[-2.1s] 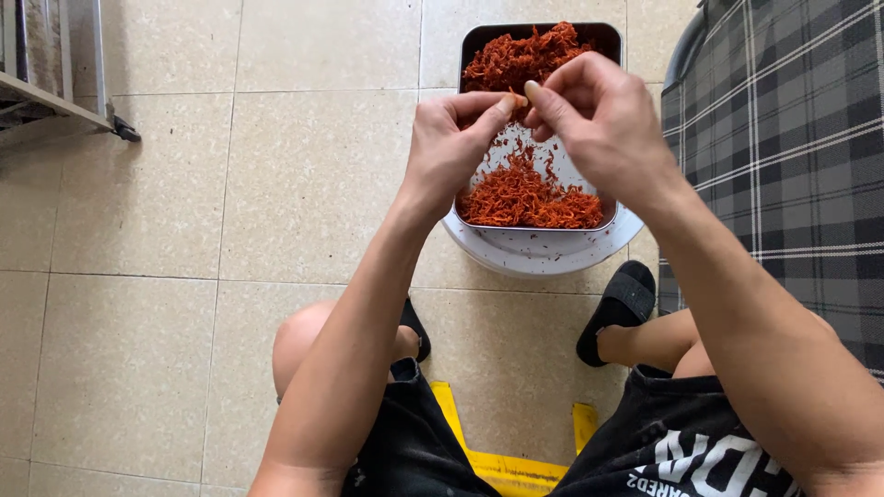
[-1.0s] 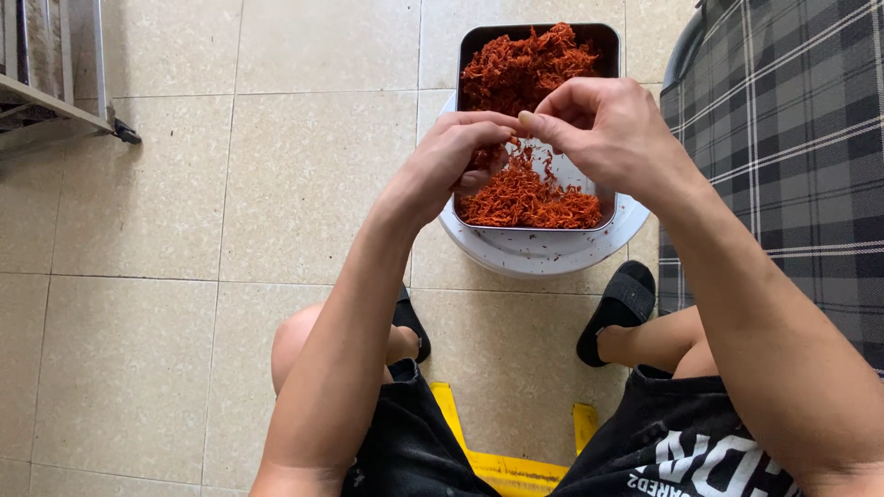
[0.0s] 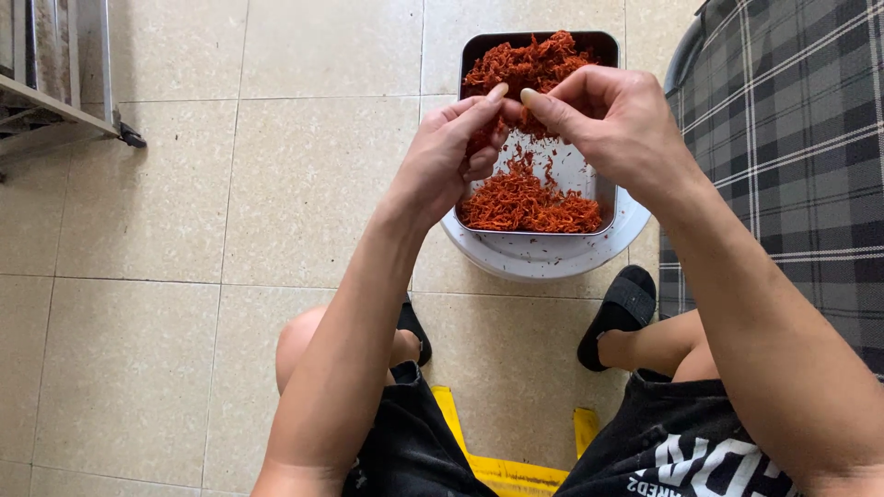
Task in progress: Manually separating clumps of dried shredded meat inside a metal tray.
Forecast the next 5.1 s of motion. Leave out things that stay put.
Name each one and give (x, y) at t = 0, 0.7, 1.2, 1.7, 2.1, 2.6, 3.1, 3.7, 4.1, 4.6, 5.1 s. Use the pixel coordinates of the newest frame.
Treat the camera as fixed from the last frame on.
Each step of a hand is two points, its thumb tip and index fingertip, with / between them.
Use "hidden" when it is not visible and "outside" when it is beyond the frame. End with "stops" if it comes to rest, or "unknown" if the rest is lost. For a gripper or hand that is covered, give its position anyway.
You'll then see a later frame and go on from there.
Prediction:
clump of red dried shredded meat: (522, 116) (541, 117) (529, 113) (529, 114) (530, 114) (537, 115) (538, 119) (528, 114) (530, 117) (516, 105) (534, 115)
left hand: (493, 95)/(514, 106) (525, 131)/(538, 122) (518, 116)/(531, 118) (521, 119)/(527, 109) (521, 120)/(528, 110) (519, 116)/(523, 118) (525, 129)/(533, 118) (522, 121)/(529, 111) (524, 125)/(531, 113) (503, 106)/(507, 96) (524, 123)/(531, 112)
right hand: (533, 102)/(541, 114) (541, 91)/(538, 105) (528, 99)/(532, 107) (528, 99)/(534, 108) (527, 100)/(536, 111) (542, 87)/(539, 105) (538, 91)/(542, 108) (529, 101)/(534, 105) (534, 104)/(537, 125) (542, 101)/(554, 100) (531, 105)/(536, 107)

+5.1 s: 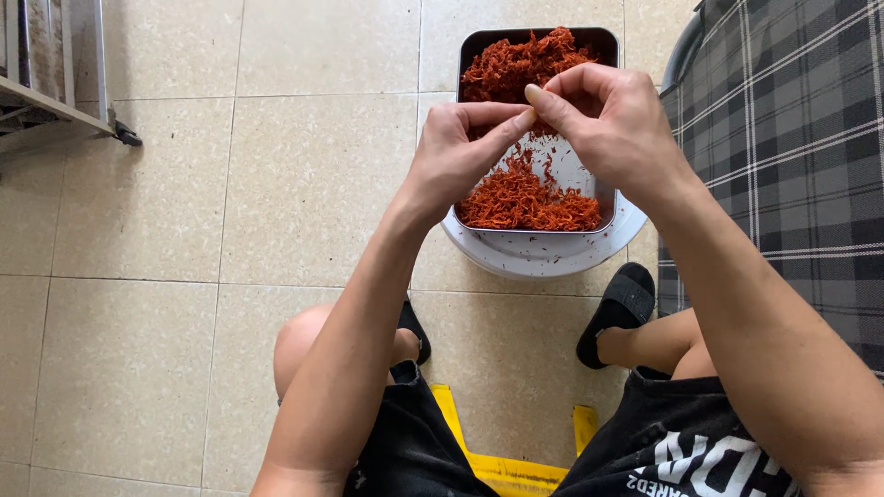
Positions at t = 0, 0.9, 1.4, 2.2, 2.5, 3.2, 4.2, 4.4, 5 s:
clump of red dried shredded meat: (535, 112) (511, 99) (511, 98) (513, 108) (517, 118) (521, 101) (529, 178) (533, 171) (535, 150)
left hand: (525, 119)/(531, 109) (509, 109)/(512, 98) (507, 106)/(514, 97) (503, 105)/(506, 101) (502, 110)/(505, 109) (506, 111)/(523, 110) (510, 177)/(509, 180) (518, 176)/(516, 180) (531, 152)/(531, 148)
right hand: (532, 101)/(537, 104) (521, 109)/(526, 121) (526, 97)/(528, 87) (527, 114)/(531, 118) (531, 118)/(535, 119) (534, 94)/(533, 102) (550, 194)/(553, 188) (549, 180)/(550, 172) (541, 165)/(539, 155)

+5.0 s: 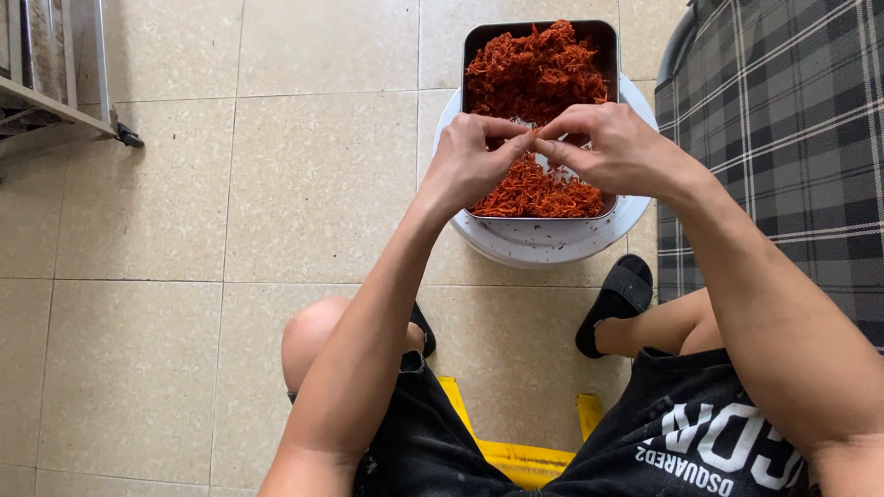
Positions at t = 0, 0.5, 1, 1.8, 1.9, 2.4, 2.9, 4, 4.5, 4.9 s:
clump of red dried shredded meat: (533, 137) (536, 119) (531, 123) (499, 141) (497, 142) (525, 117) (536, 106) (527, 99) (514, 85) (522, 97)
left hand: (530, 138)/(529, 135) (524, 121)/(526, 122) (523, 127)/(522, 126) (492, 78)/(531, 117) (490, 77)/(536, 114) (512, 109)/(535, 95) (524, 95)/(533, 106) (511, 83)/(526, 93) (488, 74)/(499, 85) (505, 80)/(512, 101)
right hand: (540, 151)/(537, 142) (547, 110)/(547, 105) (545, 115)/(553, 117) (524, 127)/(524, 121) (517, 137)/(519, 123) (540, 95)/(545, 102) (542, 86)/(544, 97) (537, 90)/(537, 102) (546, 85)/(545, 97) (537, 90)/(539, 111)

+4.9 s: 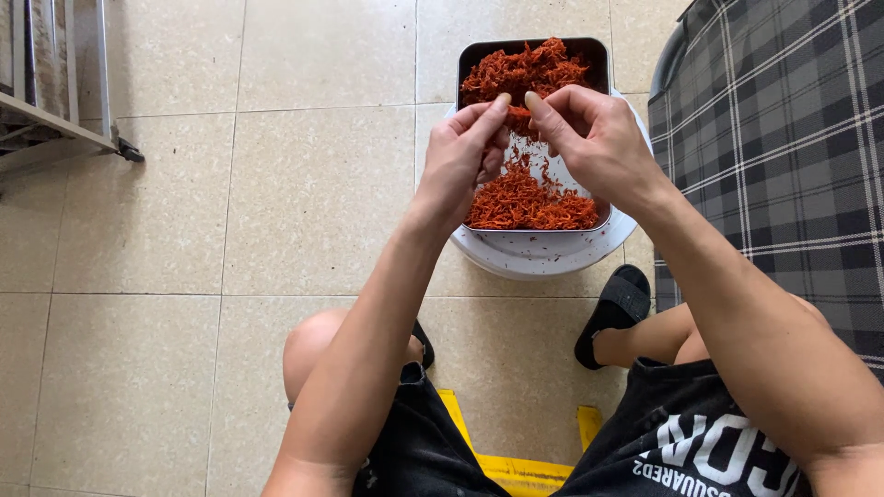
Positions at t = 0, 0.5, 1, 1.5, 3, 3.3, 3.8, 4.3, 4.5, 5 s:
clump of red dried shredded meat: (518, 116) (498, 106) (531, 110) (532, 108) (539, 110) (534, 114) (529, 113) stops
left hand: (501, 100)/(508, 120) (472, 88)/(482, 106) (511, 110)/(515, 118) (519, 113)/(528, 105) (524, 118)/(527, 111) (527, 122)/(533, 117) (522, 119)/(530, 118) (525, 119)/(531, 117) (526, 120)/(531, 118) (514, 114)/(519, 111)
right hand: (532, 109)/(534, 129) (532, 117)/(535, 134) (542, 99)/(542, 117) (541, 102)/(541, 119) (546, 98)/(543, 105) (538, 107)/(535, 105) (536, 109)/(533, 107) (533, 109)/(536, 109) stops

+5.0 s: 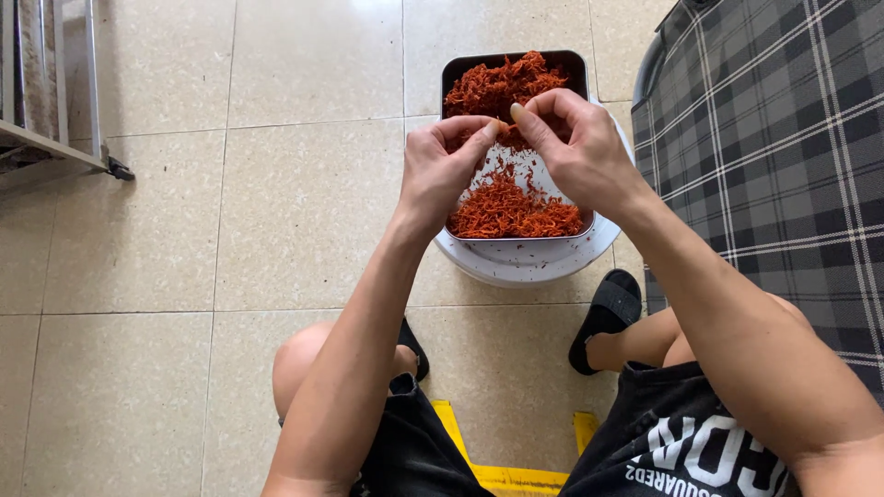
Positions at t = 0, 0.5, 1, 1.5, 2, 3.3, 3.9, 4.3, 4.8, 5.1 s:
clump of red dried shredded meat: (508, 131) (503, 137) (508, 165) (481, 164) (510, 138) (517, 131) (506, 138) (506, 131) (512, 132) (489, 135)
left hand: (496, 129)/(501, 126) (492, 131)/(492, 143) (504, 166)/(491, 177) (475, 110)/(505, 140) (505, 146)/(516, 148) (491, 145)/(502, 142) (484, 137)/(505, 137) (471, 121)/(508, 138) (503, 141)/(509, 139) (487, 139)/(498, 138)
right hand: (516, 120)/(520, 128) (522, 125)/(523, 131) (518, 151)/(523, 155) (508, 148)/(512, 151) (520, 128)/(522, 133) (538, 106)/(539, 118) (514, 127)/(506, 133) (517, 123)/(517, 129) (518, 117)/(520, 129) (540, 95)/(540, 114)

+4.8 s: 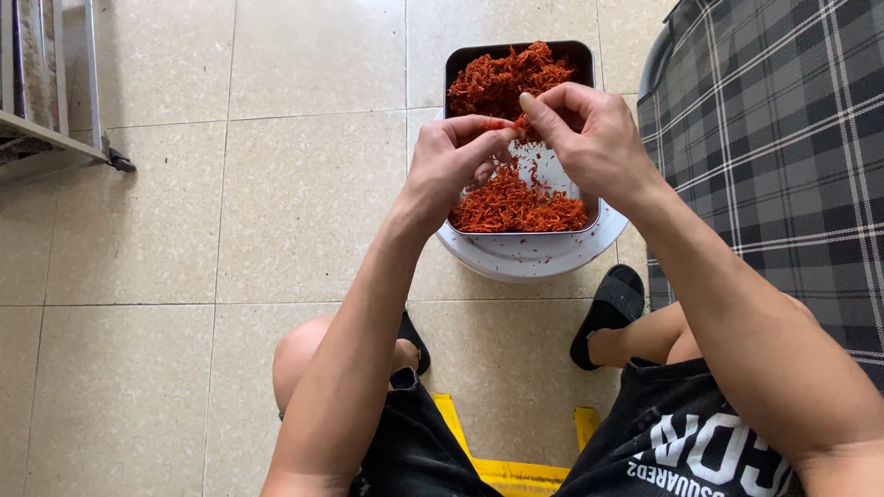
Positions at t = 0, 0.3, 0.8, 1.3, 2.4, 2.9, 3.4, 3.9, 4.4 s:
clump of red dried shredded meat: (518, 124) (495, 127) (518, 120) (522, 116) (520, 122) (509, 126) (513, 135) (502, 128) (519, 107)
left hand: (509, 134)/(515, 131) (493, 132)/(503, 131) (517, 136)/(519, 120) (486, 124)/(507, 134) (512, 129)/(516, 115) (499, 132)/(507, 121) (499, 145)/(504, 137) (497, 128)/(509, 95) (492, 124)/(506, 87)
right hand: (524, 109)/(527, 122) (547, 87)/(547, 106) (526, 105)/(526, 123) (528, 106)/(528, 128) (525, 110)/(531, 125) (538, 93)/(538, 113) (529, 125)/(536, 127) (518, 114)/(512, 132) (526, 88)/(520, 104)

